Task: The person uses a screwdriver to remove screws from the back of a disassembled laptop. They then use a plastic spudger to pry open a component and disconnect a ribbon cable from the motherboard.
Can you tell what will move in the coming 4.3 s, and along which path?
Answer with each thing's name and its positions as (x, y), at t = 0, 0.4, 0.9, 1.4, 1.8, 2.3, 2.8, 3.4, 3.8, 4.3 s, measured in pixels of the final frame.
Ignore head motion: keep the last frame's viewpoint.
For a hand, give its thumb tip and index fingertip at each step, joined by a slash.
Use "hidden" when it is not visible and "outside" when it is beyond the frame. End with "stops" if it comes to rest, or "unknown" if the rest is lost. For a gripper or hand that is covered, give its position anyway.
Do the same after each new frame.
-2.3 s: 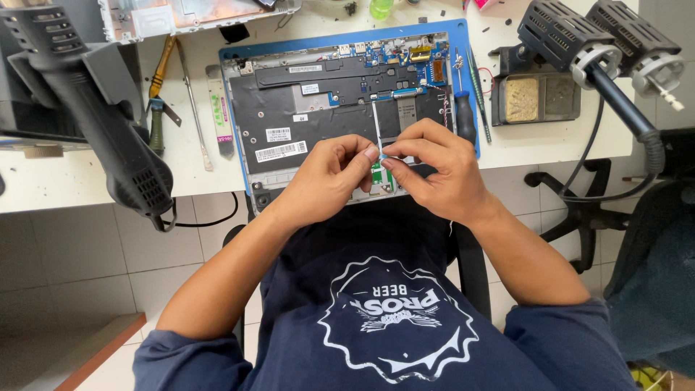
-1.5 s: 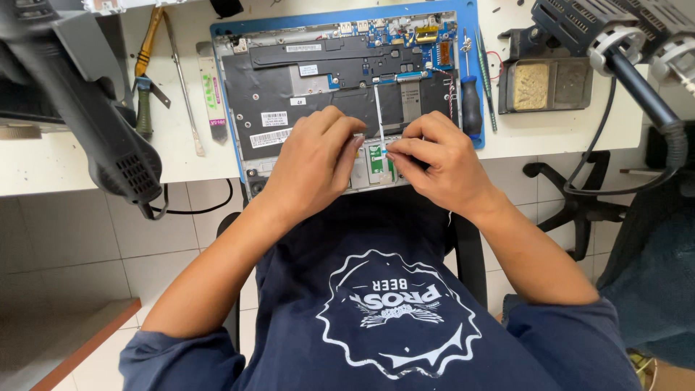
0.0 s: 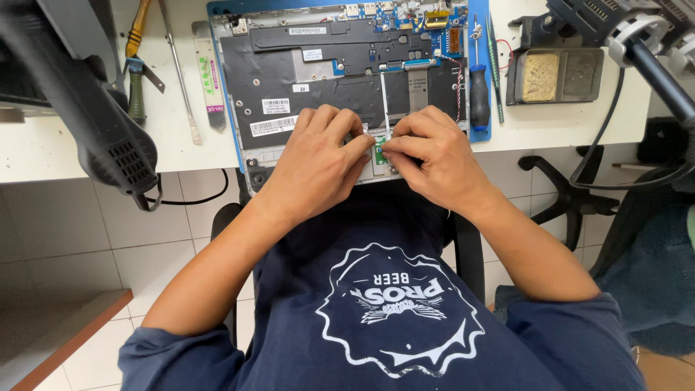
green metal tweezers: (495, 72) (495, 72) (495, 72) (495, 72) (495, 72) (495, 72) (495, 72) (495, 72) (490, 53) (443, 91)
thin white ribbon cable: (386, 106) (385, 104) (386, 105) (390, 105) (392, 106) (388, 110) (389, 110) (393, 85) stops
left hand: (365, 155)/(363, 147) (366, 157)/(364, 160) (365, 160)/(368, 157) (373, 166)/(369, 157) (376, 161)/(371, 153) (371, 131)/(374, 120) (372, 131)/(375, 119) (434, 136)/(438, 123) (450, 149)/(454, 134) (400, 137)/(405, 117)
right hand: (387, 146)/(387, 152) (387, 146)/(388, 151) (386, 147)/(386, 148) (390, 160)/(389, 151) (398, 135)/(394, 127) (388, 88)/(386, 75) (392, 93)/(386, 87) (499, 78)/(501, 62) (487, 77)/(490, 75) (448, 105)/(448, 92)

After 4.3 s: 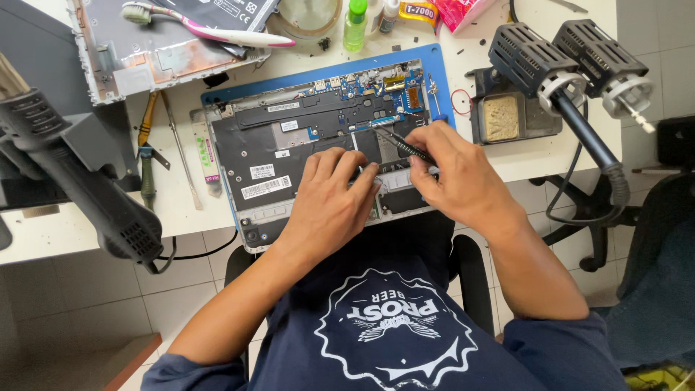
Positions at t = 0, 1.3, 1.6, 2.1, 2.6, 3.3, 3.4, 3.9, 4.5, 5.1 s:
green metal tweezers: (404, 146) (380, 136) (380, 133) (380, 135) (380, 136) (380, 137) (380, 136) (382, 134) (382, 131) (381, 127)
thin white ribbon cable: (355, 144) (352, 139) (352, 138) (352, 139) (360, 165) stops
left hand: (374, 186)/(376, 168) (366, 183)/(363, 159) (365, 183)/(362, 159) (366, 183)/(363, 160) (346, 160)/(348, 142) (350, 140)/(348, 133) (347, 140)/(346, 134) (340, 130)/(343, 130) (347, 123)/(342, 125) (340, 146)/(344, 138)
right hand: (414, 154)/(412, 144) (391, 136)/(388, 132) (389, 134)/(388, 132) (391, 138)/(386, 136) (390, 137)/(385, 135) (391, 136)/(388, 135) (393, 136)/(388, 135) (390, 130)/(392, 129) stops

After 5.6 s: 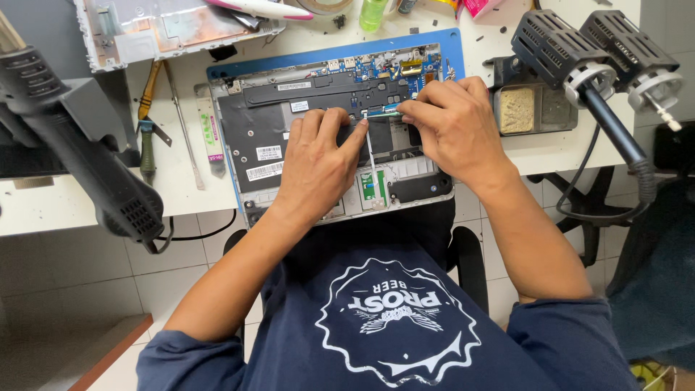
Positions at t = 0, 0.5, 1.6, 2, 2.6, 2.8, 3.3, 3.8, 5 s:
thin white ribbon cable: (370, 151) (370, 151) (370, 151) (369, 151) (371, 151) (370, 151) (371, 153) (371, 155) (373, 171)
left hand: (352, 140)/(364, 126) (355, 139)/(366, 123) (359, 138)/(365, 123) (359, 138)/(366, 123) (360, 137)/(366, 124) (360, 137)/(365, 123) (362, 135)/(365, 122) (364, 136)/(364, 120) (369, 137)/(364, 117)
right hand: (402, 110)/(404, 114) (401, 109)/(402, 112) (401, 111)/(401, 111) (400, 111)/(401, 111) (407, 116)/(408, 114) (406, 118)/(405, 115) (407, 115)/(405, 114) (410, 114)/(406, 111) (415, 116)/(411, 112)

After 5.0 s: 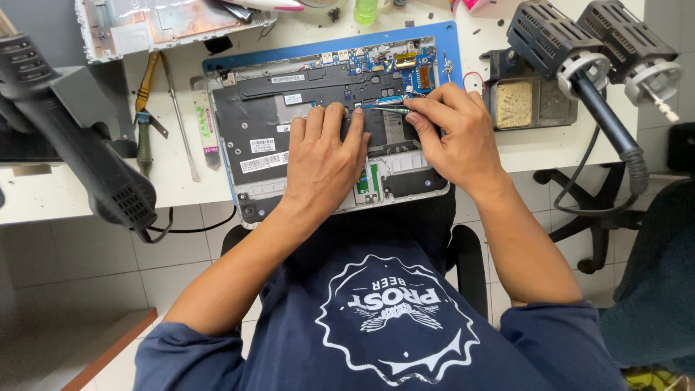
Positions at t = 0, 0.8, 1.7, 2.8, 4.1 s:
green metal tweezers: (397, 110) (398, 109) (379, 127) (376, 116) (370, 121)
thin white ribbon cable: (367, 165) (365, 164) (366, 157) (356, 157) (356, 157)
left hand: (364, 131)/(358, 111) (365, 131)/(361, 112) (364, 132)/(362, 113) (361, 134)/(359, 114) (357, 140)/(350, 124)
right hand: (410, 110)/(406, 106) (410, 111)/(406, 105) (388, 133)/(382, 119) (379, 114)/(358, 106) (382, 122)/(362, 112)

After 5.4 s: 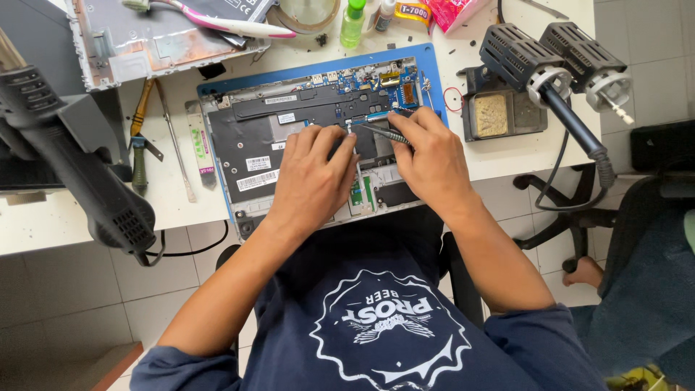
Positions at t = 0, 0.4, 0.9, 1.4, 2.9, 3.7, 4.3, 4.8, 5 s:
green metal tweezers: (388, 134) (387, 133) (398, 129) (404, 126) (378, 111) (392, 149) (390, 147) (388, 150) (389, 153)
wide gray ribbon cable: (381, 142) (381, 142) (388, 132) (394, 127) (394, 138) (389, 135) (387, 134) stops
left hand: (354, 153)/(353, 137) (366, 150)/(364, 124) (376, 149)/(370, 121) (376, 140)/(382, 118) (387, 164)/(386, 134) (390, 164)/(377, 123) stops
right hand: (397, 137)/(388, 118) (395, 135)/(386, 113) (390, 131)/(385, 115) (395, 130)/(394, 118) (387, 115)/(382, 109) (398, 143)/(386, 129) (394, 145)/(388, 132) stops

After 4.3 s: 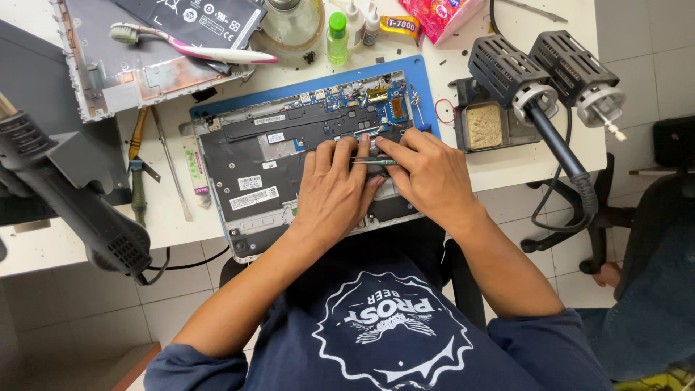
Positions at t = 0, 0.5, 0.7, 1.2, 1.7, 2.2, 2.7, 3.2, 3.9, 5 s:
green metal tweezers: (380, 161) (379, 164) (380, 167) (381, 161) (376, 153) (374, 151) (378, 146) (363, 158) (349, 162) (438, 107)
left hand: (382, 178)/(366, 136) (379, 181)/(363, 140) (379, 182)/(363, 140) (380, 181)/(363, 140) (380, 179)/(362, 140) (381, 178)/(361, 140) (374, 182)/(357, 148) (337, 182)/(331, 160) (318, 174)/(286, 138) (334, 180)/(327, 155)
right hand: (384, 159)/(378, 145) (385, 159)/(377, 147) (386, 161)/(377, 150) (385, 158)/(378, 145) (381, 148)/(373, 127) (378, 150)/(368, 134) (382, 149)/(367, 134) (368, 156)/(357, 142) (353, 156)/(336, 142) (427, 118)/(417, 99)

